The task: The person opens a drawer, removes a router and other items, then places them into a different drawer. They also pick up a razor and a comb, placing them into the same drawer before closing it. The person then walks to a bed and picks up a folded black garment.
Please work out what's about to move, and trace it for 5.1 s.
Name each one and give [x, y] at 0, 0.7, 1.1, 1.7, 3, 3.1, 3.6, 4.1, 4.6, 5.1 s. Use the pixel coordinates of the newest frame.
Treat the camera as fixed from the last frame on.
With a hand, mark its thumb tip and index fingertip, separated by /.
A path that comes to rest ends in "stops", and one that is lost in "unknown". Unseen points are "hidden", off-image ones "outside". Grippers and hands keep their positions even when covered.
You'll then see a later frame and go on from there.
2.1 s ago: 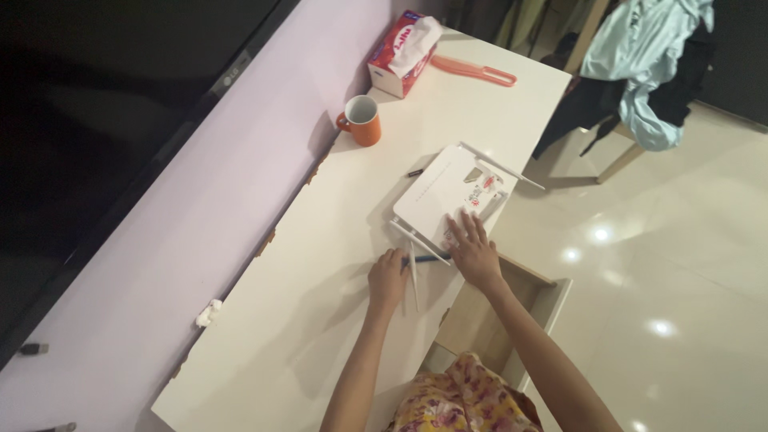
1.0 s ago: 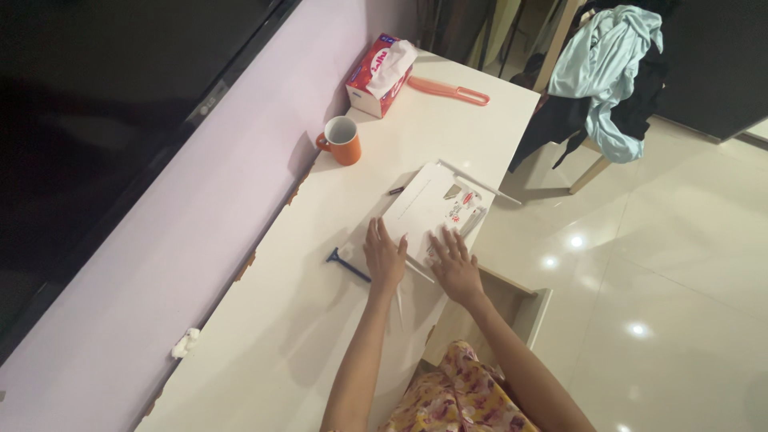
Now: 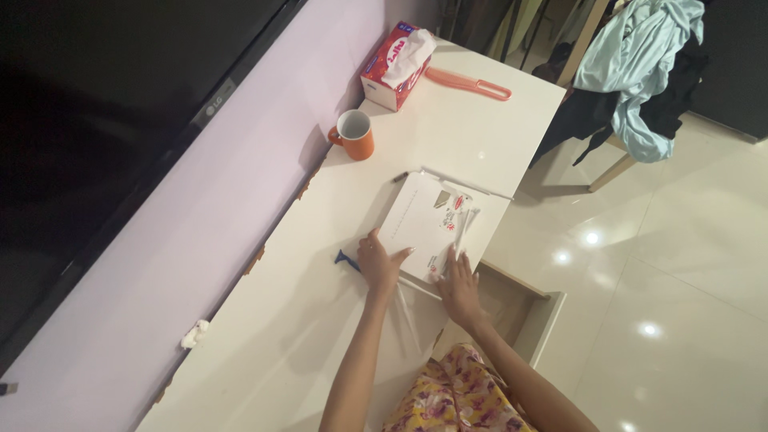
left hand: [411, 250]/[376, 229] [392, 269]/[368, 242] [388, 274]/[377, 246] [384, 276]/[382, 253] [395, 294]/[391, 280] [397, 295]/[392, 280] [391, 299]/[378, 264] [416, 301]/[398, 256] [422, 297]/[396, 254] [424, 279]/[402, 245]
right hand: [435, 280]/[454, 248] [408, 308]/[416, 268] [383, 329]/[402, 270] [431, 306]/[419, 277] [421, 304]/[418, 281] [425, 299]/[421, 285] [434, 298]/[435, 295] [451, 311]/[455, 307] [460, 281]/[461, 276] [456, 261]/[459, 261]

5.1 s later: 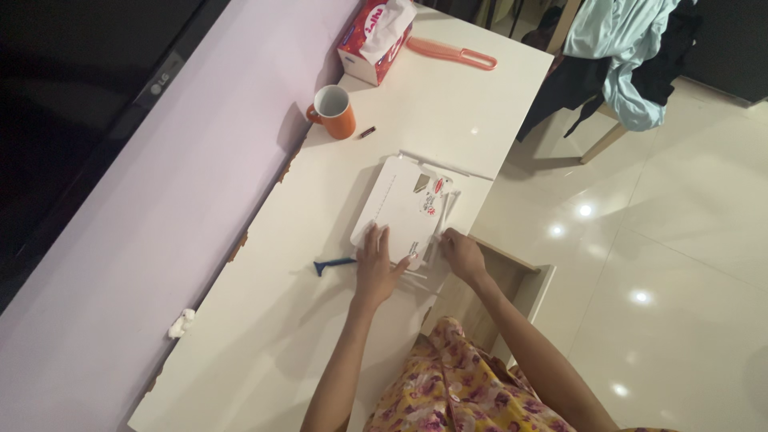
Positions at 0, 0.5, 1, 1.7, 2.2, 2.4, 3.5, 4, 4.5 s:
left hand: [408, 260]/[385, 226] [446, 233]/[424, 196] [424, 211]/[411, 182] stops
right hand: [441, 241]/[444, 240] [458, 226]/[455, 214] [465, 182]/[468, 167] [467, 194]/[467, 175] [460, 172]/[458, 167] [462, 173]/[459, 168] [462, 171]/[465, 172] [466, 171]/[464, 182] [454, 194]/[455, 162]

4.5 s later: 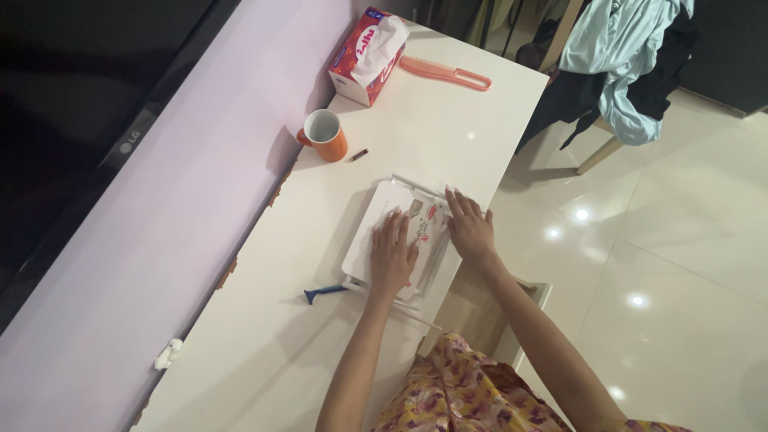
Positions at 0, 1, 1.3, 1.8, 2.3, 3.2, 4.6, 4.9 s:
white router with antennas: [395, 239] [393, 240] [403, 239] [402, 229] [402, 228] [401, 226] [406, 235] [416, 235]
left hand: [416, 243]/[405, 214] [397, 289]/[353, 275] [397, 280]/[360, 260] [352, 239]/[337, 218] [356, 264]/[345, 252] [356, 268]/[352, 261] [361, 254]/[340, 238] [368, 256]/[348, 239]
right hand: [448, 220]/[450, 188] [431, 225]/[447, 190] [444, 231]/[466, 201] [467, 246]/[471, 227] [475, 232]/[471, 224] [471, 231]/[469, 218] [466, 225]/[466, 197] [474, 228]/[476, 202]

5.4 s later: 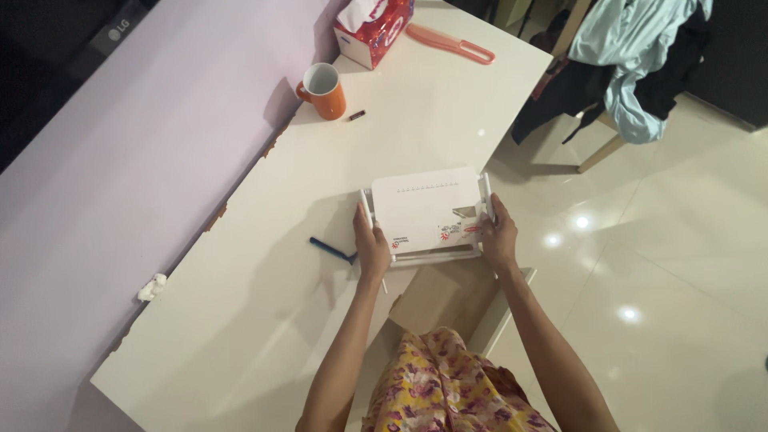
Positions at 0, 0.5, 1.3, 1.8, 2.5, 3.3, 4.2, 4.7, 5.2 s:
white router with antennas: [427, 215] [454, 258] [490, 285] [495, 289] [481, 310] [453, 289] [435, 287] [429, 285] [428, 285]
left hand: [375, 225]/[358, 203] [397, 264]/[382, 237] [435, 291]/[420, 266] [448, 312]/[426, 293] [448, 344]/[423, 329] [434, 323]/[413, 315] [432, 311]/[406, 307] [433, 308]/[404, 308] [437, 307]/[406, 305]
right hand: [486, 216]/[495, 195] [515, 270]/[527, 248] [554, 296]/[562, 273] [554, 279]/[553, 254] [532, 289]/[528, 265] [493, 269]/[483, 250] [466, 264]/[456, 250] [460, 264]/[450, 250] [459, 267]/[449, 251]

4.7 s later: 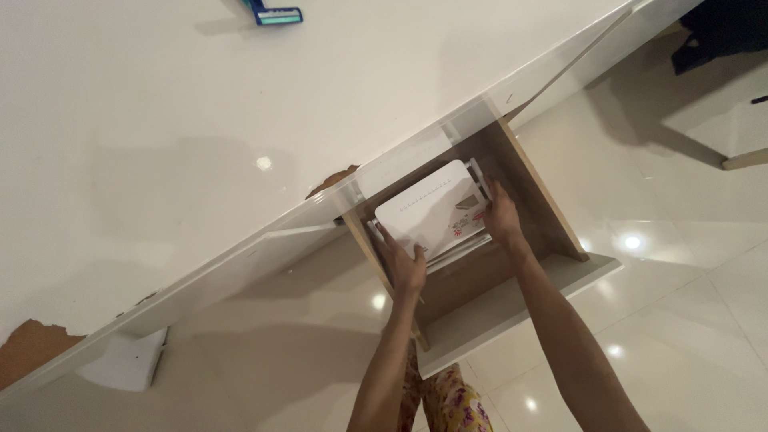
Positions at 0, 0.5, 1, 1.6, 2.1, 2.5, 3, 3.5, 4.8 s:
white router with antennas: [431, 211] [429, 210] [430, 209] [429, 208] [418, 196] [413, 189] [410, 184] stops
left hand: [419, 246]/[377, 226] [426, 247]/[381, 224] [450, 266]/[430, 217] [441, 260]/[428, 215] [435, 250]/[416, 206] [427, 240]/[409, 195] [425, 243]/[414, 203] [430, 242]/[414, 204] [395, 239]/[405, 201]
right hand: [493, 204]/[488, 175] [488, 208]/[486, 175] [470, 255]/[475, 190] [470, 247]/[480, 189] [466, 245]/[479, 192] [465, 242]/[474, 191] [468, 216]/[472, 183] [476, 203]/[474, 181] [448, 230]/[442, 190]

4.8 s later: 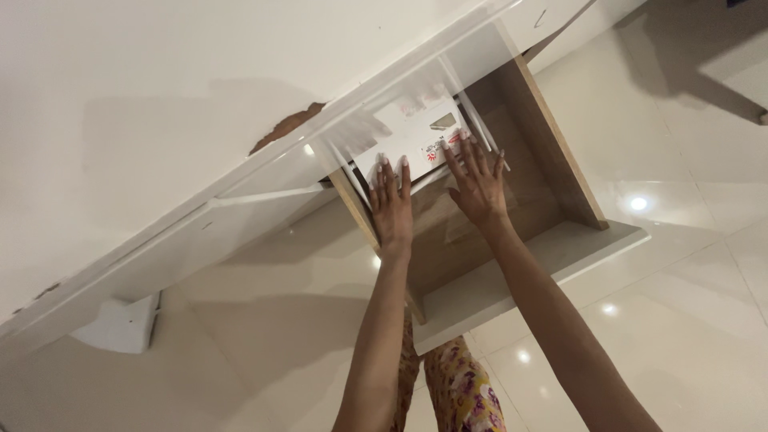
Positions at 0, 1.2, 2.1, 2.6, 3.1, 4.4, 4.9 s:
white router with antennas: [408, 139] [399, 156] stops
left hand: [391, 203]/[402, 160] [455, 232]/[452, 188] unknown
right hand: [450, 193]/[444, 146] [479, 235]/[490, 170] unknown

